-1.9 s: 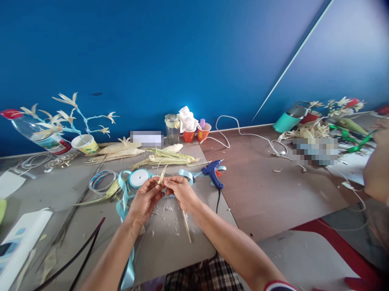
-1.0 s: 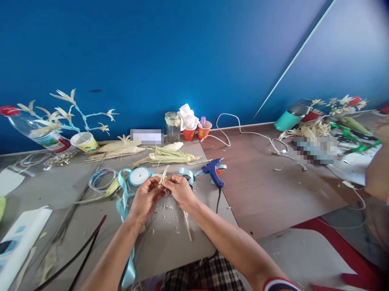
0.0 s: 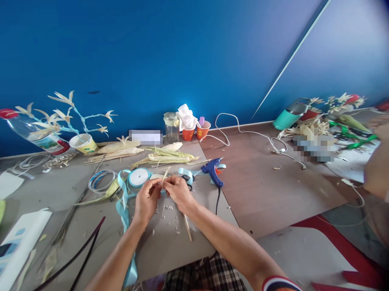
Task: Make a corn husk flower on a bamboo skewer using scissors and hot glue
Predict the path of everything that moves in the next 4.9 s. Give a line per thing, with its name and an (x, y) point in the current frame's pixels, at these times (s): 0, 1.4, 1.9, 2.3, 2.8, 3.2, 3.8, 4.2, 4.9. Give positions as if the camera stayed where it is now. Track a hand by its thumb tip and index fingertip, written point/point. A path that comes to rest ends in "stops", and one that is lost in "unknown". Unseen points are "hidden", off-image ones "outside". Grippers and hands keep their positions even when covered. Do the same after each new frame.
corn husk flower on a thin stem: (164, 178) (159, 177) (163, 179) (168, 181) (167, 185) (166, 182) (167, 184) stops
left hand: (162, 185)/(163, 182) (158, 182)/(158, 187) (162, 184)/(161, 193) (165, 187)/(165, 195) (166, 189)/(164, 196) stops
right hand: (162, 183)/(163, 186) (162, 185)/(155, 190) (166, 174)/(168, 179) (170, 175)/(173, 179) (166, 179)/(170, 181) (169, 173)/(173, 179) (169, 172)/(173, 180) (165, 176)/(171, 183) (166, 177)/(168, 185)

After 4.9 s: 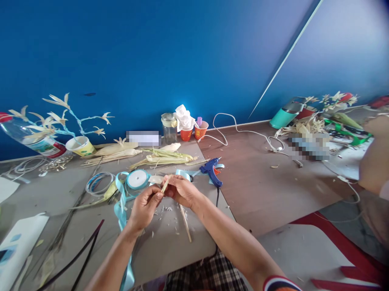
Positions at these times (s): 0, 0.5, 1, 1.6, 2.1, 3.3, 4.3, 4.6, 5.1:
corn husk flower on a thin stem: (164, 187) (163, 183) (165, 186) (165, 189) (164, 185) (164, 188) (168, 194) (169, 194) (156, 179)
left hand: (163, 192)/(161, 198) (160, 190)/(159, 195) (162, 192)/(161, 199) (163, 194)/(163, 199) (160, 192)/(161, 198) (163, 192)/(163, 199) (164, 201)/(169, 201) (165, 200)/(168, 202) (156, 187)/(156, 189)
right hand: (164, 179)/(166, 186) (164, 180)/(166, 187) (164, 176)/(169, 187) (163, 181)/(169, 188) (164, 183)/(166, 187) (161, 182)/(168, 188) (163, 187)/(169, 193) (164, 183)/(168, 191) (174, 165)/(172, 178)

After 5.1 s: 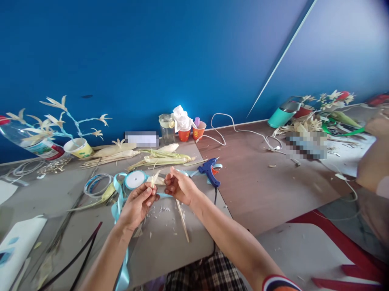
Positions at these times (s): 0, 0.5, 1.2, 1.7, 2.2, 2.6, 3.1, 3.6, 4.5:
corn husk flower on a thin stem: (153, 180) (154, 180) (152, 178) (150, 179) (150, 180) (151, 181) (152, 182) (152, 182) (138, 184)
blue hot glue gun: (208, 168) (208, 168) (208, 168) (209, 168) (208, 168) (208, 168) (213, 166) (227, 161) (175, 179)
left hand: (153, 188)/(154, 190) (154, 188)/(154, 189) (151, 185)/(151, 185) (150, 186)/(150, 185) (151, 189)/(150, 186) (152, 191)/(150, 188) (152, 193)/(151, 190) (152, 191)/(151, 189) (139, 196)/(140, 194)
right hand: (171, 165)/(170, 178) (159, 184)/(162, 186) (166, 180)/(162, 179) (202, 175)/(205, 180) (210, 184)/(217, 175) (207, 182)/(213, 175) (212, 178)/(213, 174) (218, 176)/(216, 168) (164, 199)/(168, 189)

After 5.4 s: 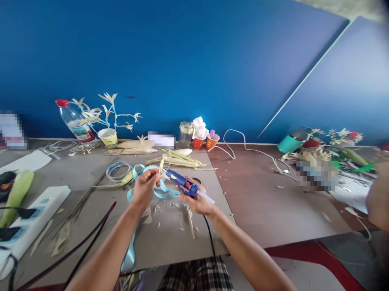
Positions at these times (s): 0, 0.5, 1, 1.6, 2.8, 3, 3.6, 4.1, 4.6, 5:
corn husk flower on a thin stem: (161, 166) (164, 166) (164, 165) (164, 165) (163, 165) (163, 165) (164, 165) (165, 166) (166, 167) (170, 169)
blue hot glue gun: (184, 184) (182, 186) (182, 187) (181, 187) (180, 188) (181, 187) (191, 174) (214, 170) (216, 174) (218, 177)
left hand: (160, 174)/(161, 174) (164, 174)/(163, 173) (164, 173)/(162, 173) (163, 173)/(162, 172) (163, 174)/(162, 173) (163, 173)/(162, 173) (163, 173)/(162, 173) (163, 174)/(163, 173) (165, 175)/(164, 174) (168, 178)/(167, 176)
right hand: (178, 196)/(179, 188) (180, 196)/(181, 193) (179, 197)/(182, 193) (180, 196)/(182, 192) (179, 197)/(182, 194) (180, 197)/(185, 194) (191, 187)/(190, 177) (214, 180)/(216, 174) (217, 179)/(220, 173) (176, 176)/(173, 175)

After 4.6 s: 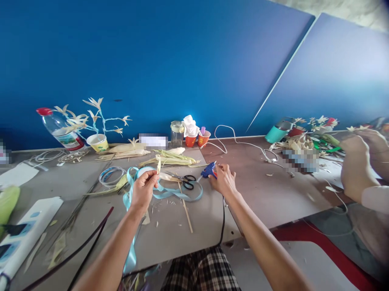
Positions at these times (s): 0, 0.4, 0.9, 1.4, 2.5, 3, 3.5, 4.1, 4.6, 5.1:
corn husk flower on a thin stem: (159, 167) (163, 169) (167, 171) (168, 172) (163, 170) (159, 170) (161, 169) (161, 167) (171, 173) (179, 175)
left hand: (158, 175)/(158, 174) (162, 177)/(161, 176) (166, 179)/(165, 179) (164, 179)/(167, 181) (163, 176)/(162, 177) (160, 176)/(160, 177) (159, 175)/(161, 175) (161, 176)/(158, 169) (169, 182)/(166, 170) (162, 178)/(160, 177)
right hand: (210, 174)/(213, 168) (169, 175)/(167, 174) (167, 176)/(167, 176) (167, 176)/(167, 177) (169, 180)/(163, 179) (173, 178)/(170, 176) (174, 176)/(171, 175) (183, 165)/(180, 167) (184, 164)/(174, 172) (181, 165)/(181, 173)

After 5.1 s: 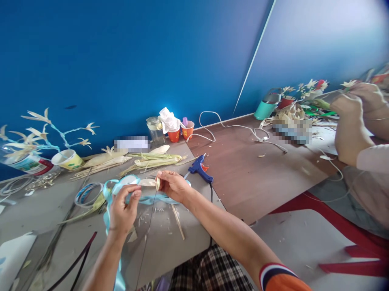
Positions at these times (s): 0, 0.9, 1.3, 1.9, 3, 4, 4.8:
corn husk flower on a thin stem: (157, 184) (158, 183) (152, 184) (138, 180) (135, 178) (137, 180) (136, 182)
bunch of pale green corn husks: (158, 160) (158, 160) (158, 160) (158, 160) (155, 161) (159, 145) (154, 145)
left hand: (139, 191)/(139, 189) (150, 193)/(152, 195) (154, 195)/(154, 198) (140, 192)/(141, 193) (137, 191)/(140, 190) (137, 188)/(138, 184) (139, 188)/(140, 187)
right hand: (158, 172)/(161, 180) (158, 172)/(161, 180) (159, 169)/(156, 178) (159, 171)/(162, 179) (168, 165)/(165, 155) (163, 164)/(166, 164) (160, 153)/(160, 157)

